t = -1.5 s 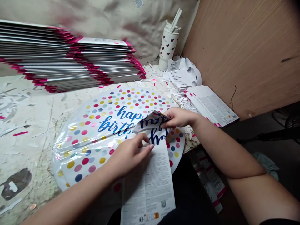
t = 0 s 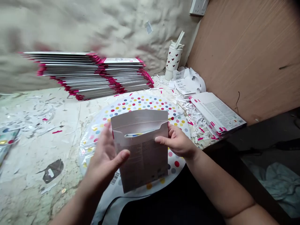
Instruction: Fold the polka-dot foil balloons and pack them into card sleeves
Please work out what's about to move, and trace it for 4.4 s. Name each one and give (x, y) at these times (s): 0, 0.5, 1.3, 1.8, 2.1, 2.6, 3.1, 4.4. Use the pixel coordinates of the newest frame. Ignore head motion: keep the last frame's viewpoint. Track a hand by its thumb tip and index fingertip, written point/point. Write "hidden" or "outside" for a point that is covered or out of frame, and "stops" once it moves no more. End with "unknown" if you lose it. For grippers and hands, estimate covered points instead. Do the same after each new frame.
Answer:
white and pink card sleeve: (142, 150) (146, 176) (146, 176) (127, 144) (130, 151) (135, 138) (131, 139) (132, 140)
left hand: (133, 149)/(117, 127) (126, 153)/(131, 156) (129, 154)/(130, 175) (125, 157)/(127, 167) (110, 164)/(100, 150) (137, 168)/(138, 163) (143, 168)/(145, 165) (123, 158)/(126, 155)
right hand: (155, 142)/(148, 133) (151, 126)/(151, 135) (134, 151)/(131, 153) (165, 146)/(159, 121) (148, 149)/(136, 149) (150, 159)/(152, 160) (156, 155)/(152, 158) (139, 170)/(131, 160)

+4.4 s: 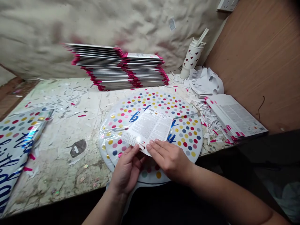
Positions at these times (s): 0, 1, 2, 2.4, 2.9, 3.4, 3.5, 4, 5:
white and pink card sleeve: (149, 130) (180, 101) (141, 54) stops
polka-dot foil birthday balloon: (151, 109) (151, 109) (153, 122) (153, 125) (154, 125) (154, 127) (155, 124) (152, 125) (150, 138)
left hand: (140, 145)/(143, 143) (159, 106)/(164, 90) (162, 177)/(162, 180) (161, 166)/(157, 172) (160, 158)/(157, 161) (139, 164)/(148, 158) (122, 167)/(133, 153) (118, 154)/(129, 154) (139, 138)/(138, 125)
right hand: (153, 158)/(147, 148) (205, 98)/(201, 93) (184, 163)/(171, 157) (187, 177)/(173, 160) (166, 156)/(165, 159) (174, 156)/(168, 157) (178, 150)/(171, 150) (202, 144)/(191, 131) (157, 126)/(158, 111)

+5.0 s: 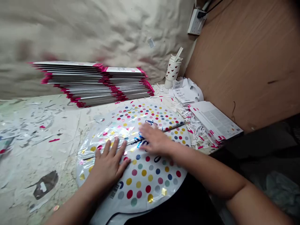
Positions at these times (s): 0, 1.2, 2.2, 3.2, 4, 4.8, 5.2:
polka-dot foil birthday balloon: (138, 156) (125, 155) (129, 175) (136, 160) (164, 176) (161, 154) (156, 152)
left hand: (127, 158)/(125, 143) (121, 168)/(124, 162) (127, 165)/(129, 145) (146, 190)/(149, 165) (151, 179)/(162, 166) (153, 160)/(148, 171) (148, 160)/(144, 160)
right hand: (145, 142)/(145, 126) (110, 153)/(95, 142) (158, 177)/(150, 180) (160, 139)/(162, 143) (177, 169)/(175, 150) (171, 147)/(172, 153) (157, 159)/(157, 142)

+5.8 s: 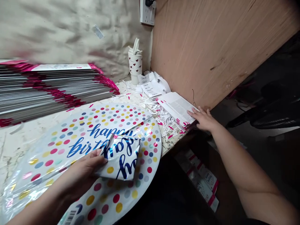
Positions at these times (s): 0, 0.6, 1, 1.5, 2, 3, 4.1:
polka-dot foil birthday balloon: (121, 157) (132, 136) (138, 124) (123, 134) (119, 139) hidden hidden
white and pink card sleeve: (180, 108) (122, 155) (127, 156) (123, 195) (122, 198) (105, 200) (111, 203)
right hand: (198, 122)/(189, 111) (115, 186)/(115, 150) (138, 126)/(139, 123) (126, 132)/(127, 130) (125, 137)/(125, 136) (113, 149)/(104, 147) (103, 160)/(104, 163)

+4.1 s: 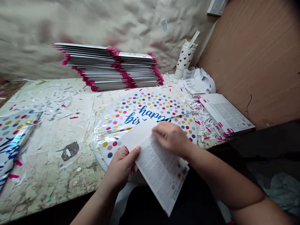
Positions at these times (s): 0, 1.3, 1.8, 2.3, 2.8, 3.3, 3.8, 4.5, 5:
white and pink card sleeve: (157, 164) (162, 160) (161, 161) (159, 154) (147, 133) (144, 134) (142, 133) (145, 132) (140, 133)
left hand: (142, 146)/(143, 150) (151, 145)/(150, 155) (151, 146)/(149, 156) (147, 144)/(146, 155) unknown
right hand: (156, 131)/(155, 134) (153, 145)/(152, 147) (155, 140)/(151, 141) (171, 132)/(167, 131) (159, 144)/(147, 135) (158, 157)/(160, 156) (159, 157)/(149, 149) (151, 153)/(146, 143) (142, 154)/(142, 152)

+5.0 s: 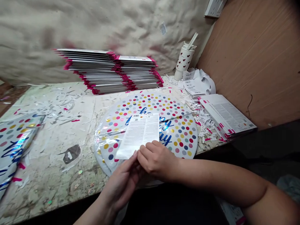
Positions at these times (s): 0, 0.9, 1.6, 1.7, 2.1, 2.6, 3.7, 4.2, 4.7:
white and pink card sleeve: (141, 136) (135, 130) (180, 94) (176, 70) (135, 54) (133, 57) stops
polka-dot foil birthday balloon: (163, 128) (163, 128) (163, 128) (163, 128) (163, 128) (148, 125) (148, 127) stops
left hand: (139, 155)/(144, 152) (138, 149)/(141, 150) (148, 106)/(153, 97) (148, 82)/(156, 76) (139, 63)/(139, 57) (154, 174)/(156, 176) (142, 171)/(151, 167) (115, 164)/(125, 151) (108, 155)/(119, 147)
right hand: (142, 157)/(142, 154) (144, 147)/(141, 148) (192, 100)/(190, 96) (193, 101)/(192, 96) (190, 123)/(186, 123) (177, 166)/(165, 162) (171, 164)/(164, 160) (178, 167)/(164, 161) (193, 131)/(187, 130)

